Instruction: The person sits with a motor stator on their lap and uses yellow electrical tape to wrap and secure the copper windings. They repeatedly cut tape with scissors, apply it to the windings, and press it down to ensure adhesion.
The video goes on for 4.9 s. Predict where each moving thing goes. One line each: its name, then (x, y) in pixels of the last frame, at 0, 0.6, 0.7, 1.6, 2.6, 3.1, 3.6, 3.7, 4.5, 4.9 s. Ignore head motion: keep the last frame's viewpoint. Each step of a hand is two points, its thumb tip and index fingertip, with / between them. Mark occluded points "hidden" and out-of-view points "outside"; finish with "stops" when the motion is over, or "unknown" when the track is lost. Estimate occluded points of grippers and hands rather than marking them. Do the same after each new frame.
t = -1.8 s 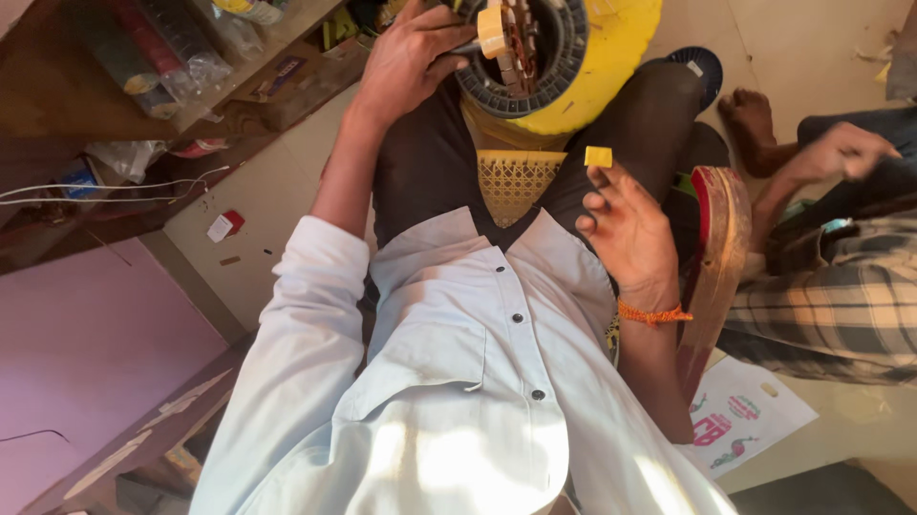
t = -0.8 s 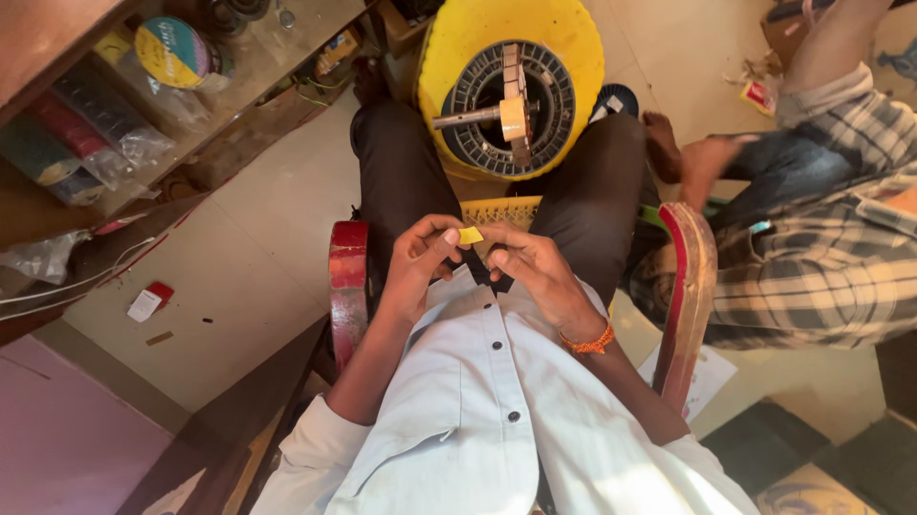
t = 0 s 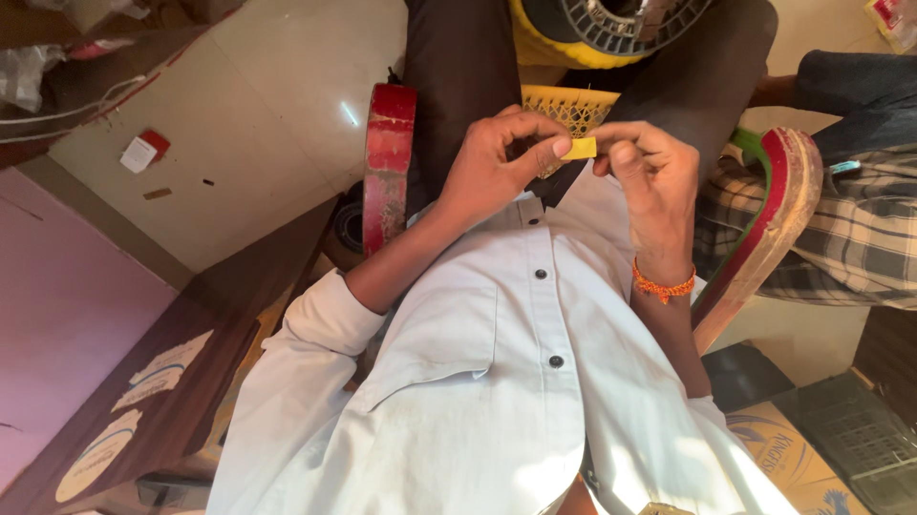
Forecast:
small piece of yellow tape: (579, 147) (645, 41) (649, 30) (660, 6) (662, 6) (664, 6) (658, 5) (660, 3) (653, 3) (645, 5)
left hand: (566, 146)/(567, 145) (608, 52)/(614, 54) (624, 31)/(628, 40) outside/(642, 13) outside/(644, 9) outside outside/(642, 11) outside/(644, 8) (616, 4)/outside (633, 8)/(626, 8)
right hand: (612, 146)/(593, 138) (683, 39)/(662, 57) (682, 24)/(662, 44) outside/(679, 6) outside/(680, 13) outside/(678, 7) outside/(674, 8) outside/(682, 6) (715, 13)/(697, 17) (685, 2)/(665, 16)

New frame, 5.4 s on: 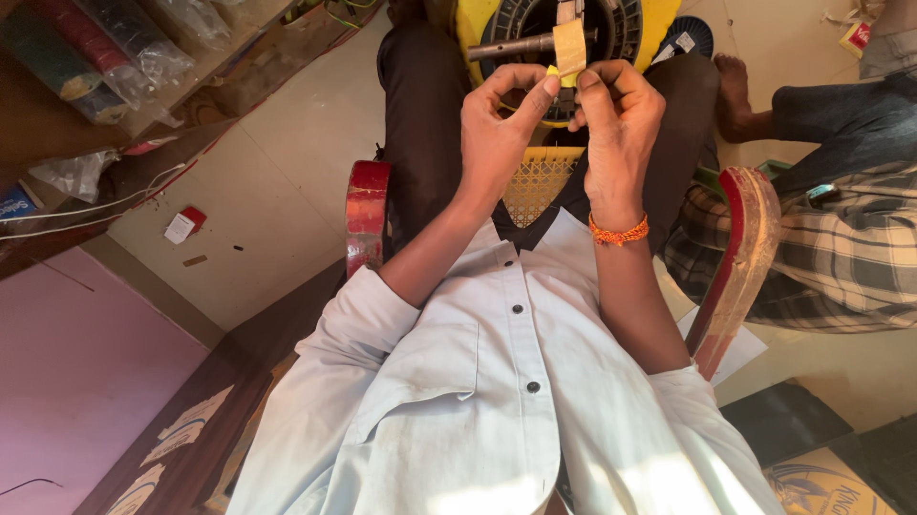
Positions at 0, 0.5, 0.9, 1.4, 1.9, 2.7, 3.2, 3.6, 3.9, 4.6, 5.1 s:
left hand: (553, 82)/(551, 81) (533, 67)/(544, 77) (543, 63)/(549, 80) (543, 67)/(551, 77) (540, 67)/(547, 75) (539, 69)/(548, 77) (552, 83)/(544, 64) (551, 82)/(544, 73) (549, 82)/(542, 68) (528, 125)/(534, 93) (450, 136)/(458, 121)
right hand: (587, 73)/(577, 86) (587, 67)/(579, 71) (586, 65)/(574, 75) (587, 65)/(574, 79) (585, 58)/(571, 72) (577, 55)/(575, 73) (577, 79)/(584, 67) (584, 107)/(578, 68) (580, 112)/(573, 66) (583, 117)/(581, 75) (524, 98)/(580, 43)

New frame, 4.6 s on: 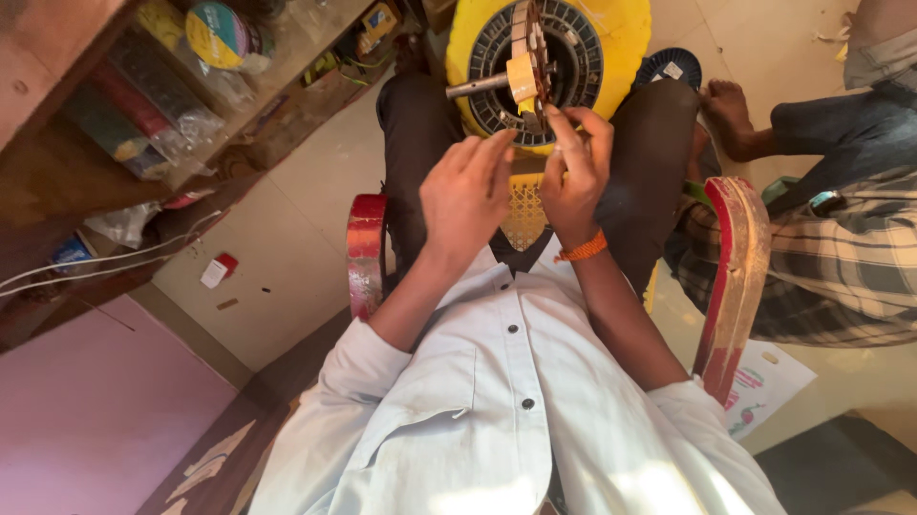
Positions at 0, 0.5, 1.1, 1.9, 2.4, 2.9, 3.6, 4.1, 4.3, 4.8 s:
motor stator with shaft: (530, 70) (533, 73) (556, 63) (579, 84) (584, 79) (582, 77) (539, 84) stops
roll of yellow tape: hidden hidden hidden hidden hidden hidden hidden outside (348, 75) (468, 175)
left hand: (506, 152)/(506, 122) (431, 166)/(437, 152) (487, 180)/(491, 155) (552, 105)/(555, 63) (560, 101)/(572, 67) (554, 103)/(565, 46) (139, 20)/outside outside (330, 122)/outside (401, 173)/(356, 81)
right hand: (562, 142)/(553, 104) (502, 129)/(547, 76) (590, 78)/(579, 44) (608, 67)/(612, 23) (621, 60)/(617, 28) (647, 104)/(649, 77) (597, 141)/(587, 129) (608, 158)/(597, 145) (577, 174)/(564, 158) (484, 205)/(500, 154)

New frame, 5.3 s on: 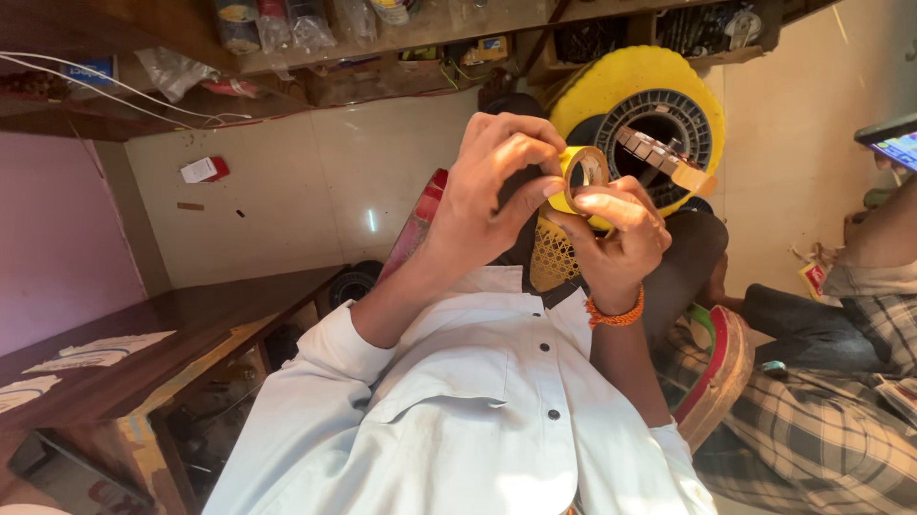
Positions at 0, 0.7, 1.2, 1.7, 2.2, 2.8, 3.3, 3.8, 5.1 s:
roll of yellow tape: (579, 179) (625, 147) (564, 180) (549, 176) (509, 162) (477, 161) (448, 167) (425, 140) (370, 147)
left hand: (558, 181)/(550, 159) (459, 163)/(442, 136) (551, 175)/(555, 155) (525, 164)/(518, 156) (497, 150)/(487, 145) (426, 141)/(419, 83) (436, 155)/(453, 137) (395, 125)/(409, 118) (342, 99)/(358, 108)
right hand: (540, 205)/(586, 192) (626, 163)/(619, 163) (546, 207)/(565, 197) (527, 196)/(551, 188) (506, 200)/(511, 183) (470, 194)/(477, 171) (453, 193)/(456, 175) (442, 183)/(427, 152) outside

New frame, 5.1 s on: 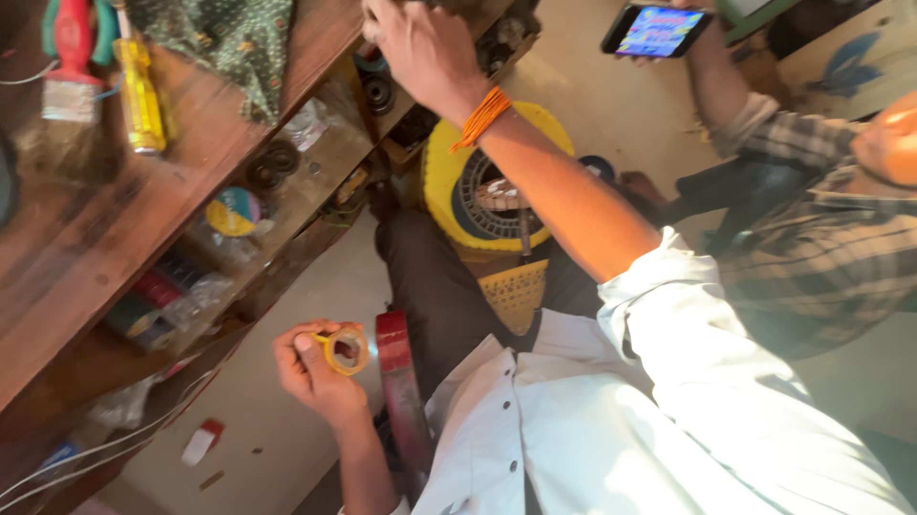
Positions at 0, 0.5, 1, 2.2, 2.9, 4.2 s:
roll of yellow tape: (345, 351) (306, 350) (292, 309) (323, 325) (332, 318) (377, 300)
metal scissors: hidden (478, 68) (435, 253) (435, 262) (438, 263) outside
left hand: (300, 337)/(314, 331) (262, 346)/(272, 337) (257, 307)/(233, 279) (322, 319)/(306, 329) (325, 310)/(289, 331) (304, 299)/(281, 241)
right hand: (356, 10)/outside (459, 104)/(431, 78) (479, 313)/(436, 272) (495, 281)/(456, 237) (502, 276)/(470, 241) outside

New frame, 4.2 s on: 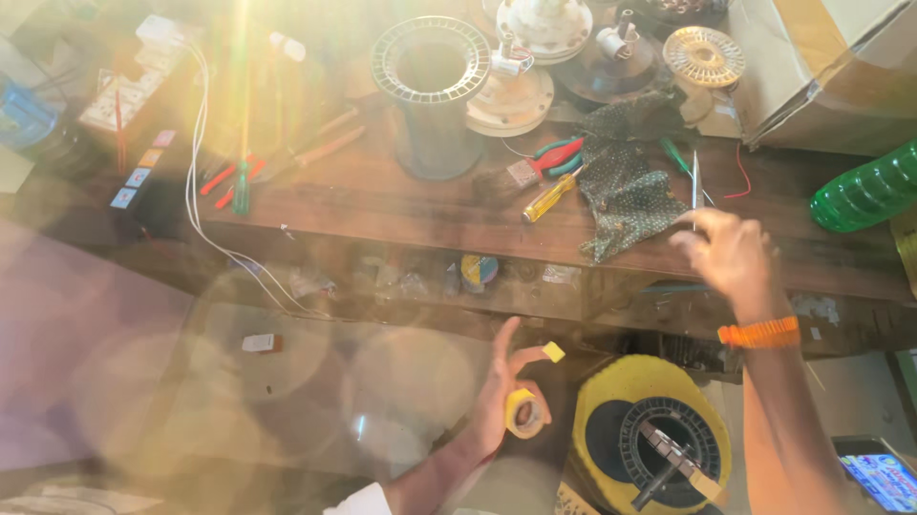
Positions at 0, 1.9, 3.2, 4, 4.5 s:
motor stator with shaft: (679, 461) (679, 461) (666, 483) (676, 487) (640, 489)
black plastic spool: (668, 451) (668, 451) (641, 464) (651, 473) (617, 475)
small piece of yellow tape: (553, 352) outside outside outside outside
left hand: (497, 364)/(511, 323) (513, 271)/(530, 256) (616, 443)/(614, 447) (629, 475)/(622, 474) (591, 468)/(588, 470)
right hand: (671, 246)/(675, 226) outside outside outside outside

